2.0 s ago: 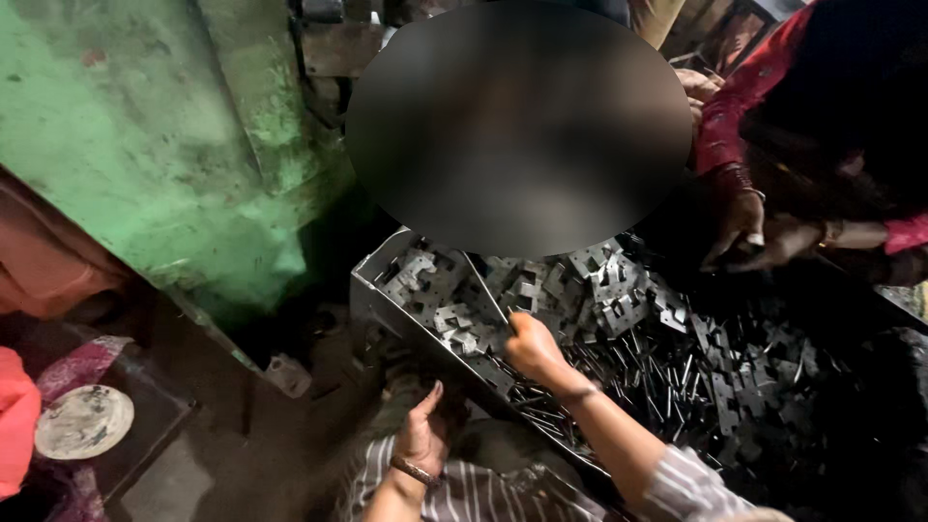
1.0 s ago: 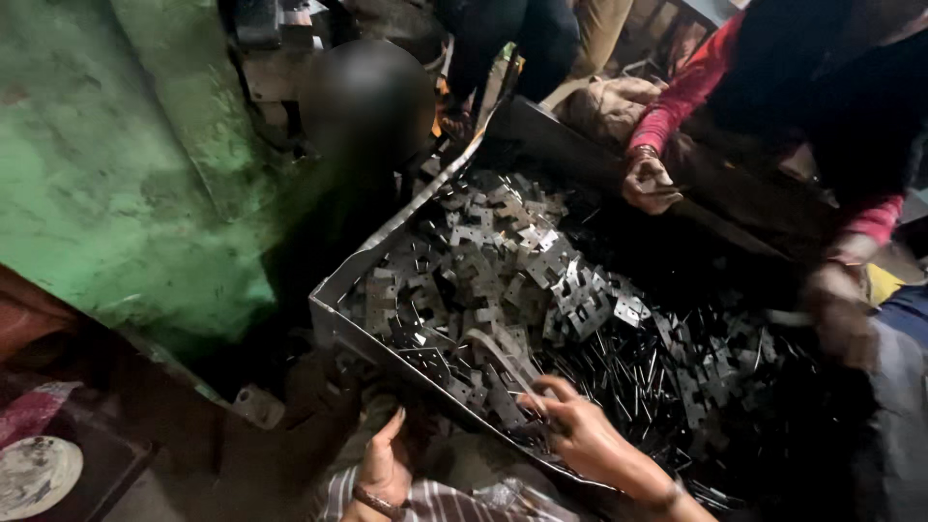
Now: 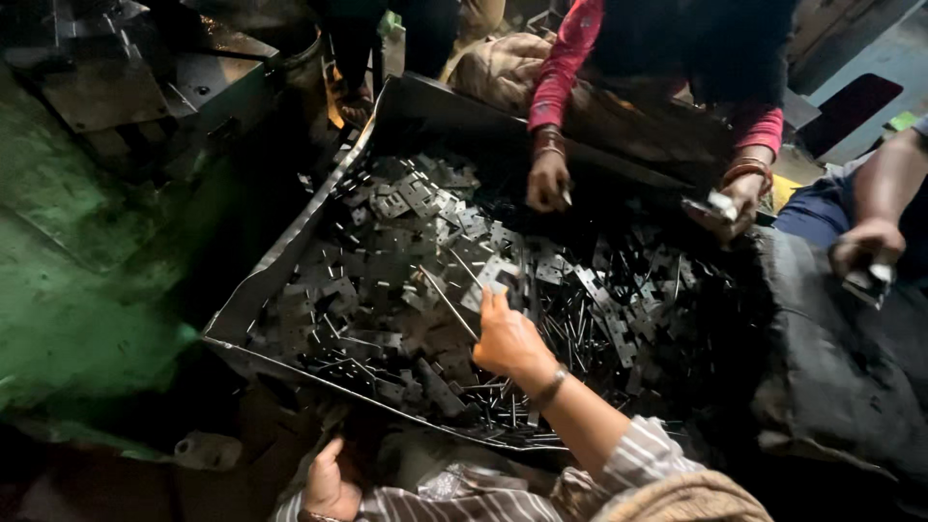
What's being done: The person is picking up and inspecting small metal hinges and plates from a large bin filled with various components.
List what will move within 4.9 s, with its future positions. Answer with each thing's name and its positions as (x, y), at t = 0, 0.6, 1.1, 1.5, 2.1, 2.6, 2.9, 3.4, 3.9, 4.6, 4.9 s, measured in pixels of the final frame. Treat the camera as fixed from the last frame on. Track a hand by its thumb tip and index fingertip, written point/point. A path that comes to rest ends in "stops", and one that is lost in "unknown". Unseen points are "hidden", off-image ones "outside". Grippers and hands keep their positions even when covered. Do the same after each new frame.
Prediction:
metal tongs: (464, 302) (493, 384) (591, 330) (585, 338) (637, 417) (725, 357) (690, 355) (713, 382) (700, 396) (566, 340) (428, 316)
left hand: (342, 435)/(357, 422) (328, 437)/(324, 438) (515, 409)/(499, 368) (524, 404)/(505, 357) (526, 405)/(499, 357) (528, 399)/(503, 353) (529, 394)/(504, 352) (525, 397)/(502, 354) (530, 393)/(508, 349) (526, 385)/(500, 333) (517, 382)/(505, 347)
right hand: (486, 343)/(494, 283) (530, 440)/(531, 363) (593, 373)/(623, 328) (604, 383)/(620, 332) (669, 476)/(685, 406) (704, 367)/(717, 380) (682, 389)/(691, 385) (694, 435)/(736, 401) (695, 436)/(739, 401) (585, 407)/(602, 336) (524, 344)/(534, 279)

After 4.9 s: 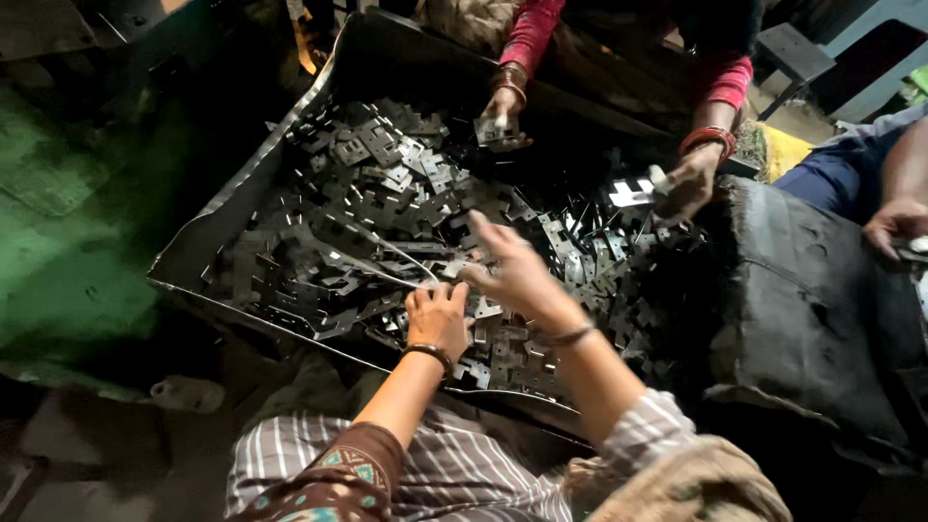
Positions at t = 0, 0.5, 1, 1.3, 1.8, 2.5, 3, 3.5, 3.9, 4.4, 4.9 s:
metal tongs: (383, 258) (355, 262) stops
steel hinge: hidden (582, 332) (629, 382) (630, 372) (569, 328) (784, 311) (801, 317) (801, 317) (801, 317) hidden hidden
steel hinge: hidden hidden hidden hidden hidden hidden (552, 321) (554, 309) (519, 335) (523, 358) (507, 345)
left hand: (466, 322)/(457, 289) (457, 283)/(459, 261) (522, 316)/(518, 317) (485, 270)/(487, 264) (518, 311)/(549, 315) (485, 356)/(486, 324) (503, 332)/(509, 321) (496, 295)/(492, 291) (479, 305)/(490, 295) (506, 339)/(516, 336) (480, 355)/(490, 317)
right hand: (467, 283)/(481, 219) (571, 370)/(565, 347) (619, 381)/(618, 364) (651, 361)/(656, 346) (571, 348)/(577, 309) (766, 337)/(778, 301) (570, 409)/(574, 370) (616, 381)/(611, 359) (609, 394)/(606, 353) (587, 356)/(564, 333) (635, 374)/(620, 354)

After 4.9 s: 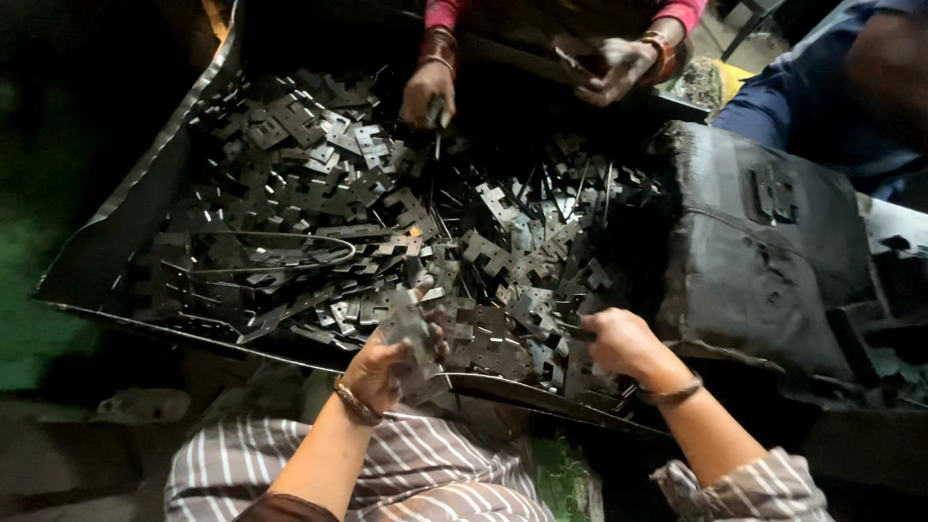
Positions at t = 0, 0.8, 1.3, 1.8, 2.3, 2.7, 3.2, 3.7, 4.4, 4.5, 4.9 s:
steel hinge: (415, 345) (492, 351) (822, 282) (769, 302) (769, 302) (769, 302) (769, 302) hidden hidden hidden hidden
steel hinge: hidden hidden hidden (557, 327) (555, 334) (612, 337) (526, 323) (756, 277) (777, 312) hidden hidden
steel hinge: hidden hidden hidden hidden hidden hidden hidden hidden (485, 310) (447, 306) (471, 274)
left hand: (414, 346)/(431, 301) (505, 355)/(497, 318) (475, 327)/(473, 318) (486, 295)/(486, 290) (538, 332)/(536, 329) (537, 314)/(542, 302) (497, 304)/(514, 298) (476, 325)/(462, 288) (490, 310)/(487, 297) (449, 275)/(448, 267) (476, 287)/(475, 274)
right hand: (599, 347)/(584, 326) (514, 382)/(504, 329) (796, 304)/(818, 267) (552, 354)/(555, 315) (560, 348)/(554, 315) (615, 341)/(614, 322) (559, 335)/(558, 310) (744, 299)/(762, 275) (584, 310)/(569, 289) (589, 314)/(575, 302) (617, 331)/(618, 319)

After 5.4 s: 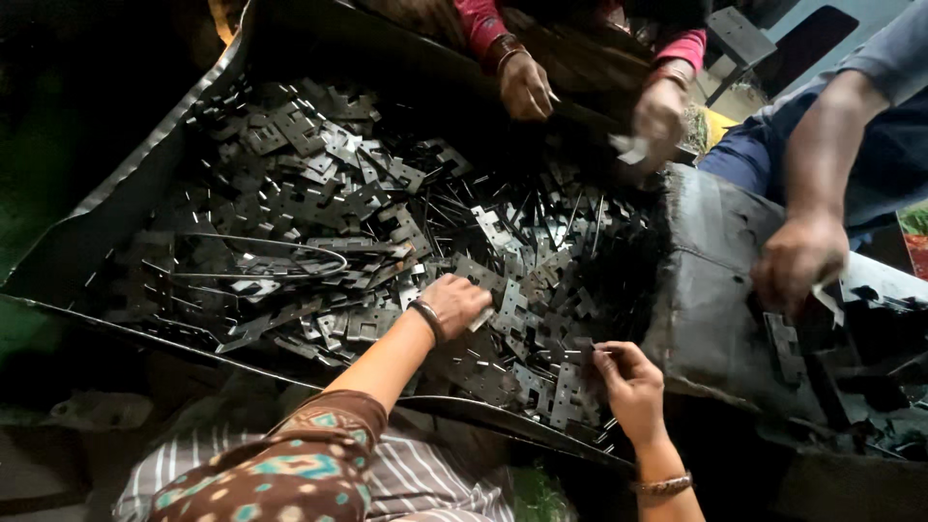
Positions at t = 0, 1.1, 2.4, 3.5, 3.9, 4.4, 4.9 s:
steel hinge: (476, 307) (399, 358) (466, 384) (732, 314) (739, 333) stops
steel hinge: hidden hidden hidden (453, 328) (403, 308) (284, 267) (252, 319)
left hand: (470, 305)/(478, 300) (398, 340)/(396, 341) (477, 355)/(500, 371) (445, 340)/(447, 331) (392, 324)/(377, 287) (288, 315)/(270, 268) (258, 327)/(264, 291)
right hand: (599, 353)/(596, 349) (492, 286)/(491, 272) (486, 406)/(476, 362) (703, 328)/(713, 305) (496, 305)/(527, 281) (536, 299)/(537, 283) (453, 289)/(455, 282)

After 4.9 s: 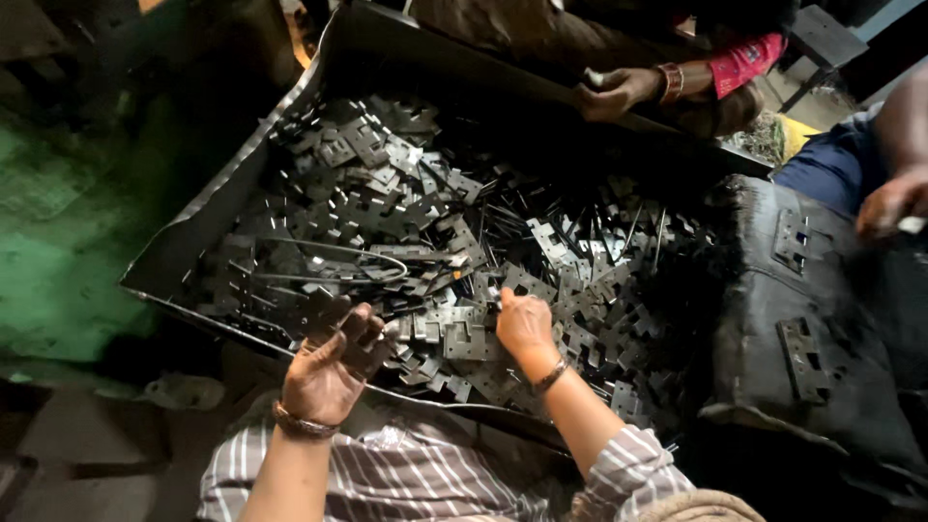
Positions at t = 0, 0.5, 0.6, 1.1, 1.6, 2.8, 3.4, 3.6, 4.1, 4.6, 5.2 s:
steel hinge: (342, 331) (335, 350) (330, 356) (286, 375) (298, 371) (514, 406) (825, 344) (831, 361) hidden hidden hidden
steel hinge: hidden hidden hidden hidden hidden hidden hidden hidden (464, 310) (540, 338) (574, 357)
left hand: (339, 338)/(345, 305) (321, 340)/(341, 316) (320, 343)/(338, 321) (286, 359)/(302, 340) (294, 352)/(308, 340) (503, 378)/(522, 380) (482, 350)/(492, 336) (502, 359)/(509, 341) (463, 282)/(457, 264) (529, 339)/(533, 336) (545, 333)/(572, 341)
right hand: (505, 308)/(507, 301) (512, 303)/(515, 297) (520, 300)/(522, 296) (525, 293)/(525, 292) (521, 297)/(521, 295) (525, 422)/(522, 381) (778, 356)/(785, 332) (612, 354)/(577, 314) (608, 359)/(620, 327) (622, 393)/(632, 377) (587, 356)/(603, 318)

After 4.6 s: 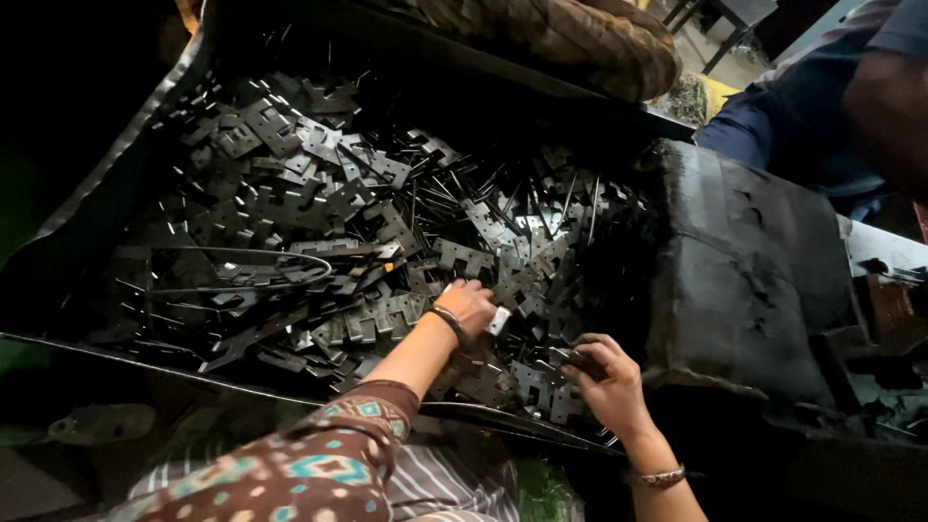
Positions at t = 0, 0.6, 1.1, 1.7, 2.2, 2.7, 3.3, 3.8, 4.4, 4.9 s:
steel hinge: (490, 316) (514, 339) (730, 292) (743, 307) hidden hidden hidden hidden hidden hidden
steel hinge: hidden hidden hidden (561, 386) (579, 351) (583, 341) (594, 338) (772, 297) (740, 330) hidden
left hand: (479, 318)/(483, 315) (484, 317)/(513, 322) (474, 342)/(462, 321) (454, 268)/(449, 272) (488, 323)/(494, 317) (461, 305)/(482, 303) (487, 382)/(485, 341) (464, 340)/(468, 322) (459, 362)/(445, 333) (430, 345)/(418, 329)
right hand: (567, 369)/(575, 353) (528, 336)/(543, 296) (720, 300)/(735, 273) (548, 372)/(579, 357) (577, 359)/(595, 336) (576, 355)/(579, 318) (609, 351)/(598, 321) (757, 341)/(774, 294) (555, 347)/(543, 342) (522, 325)/(507, 298)

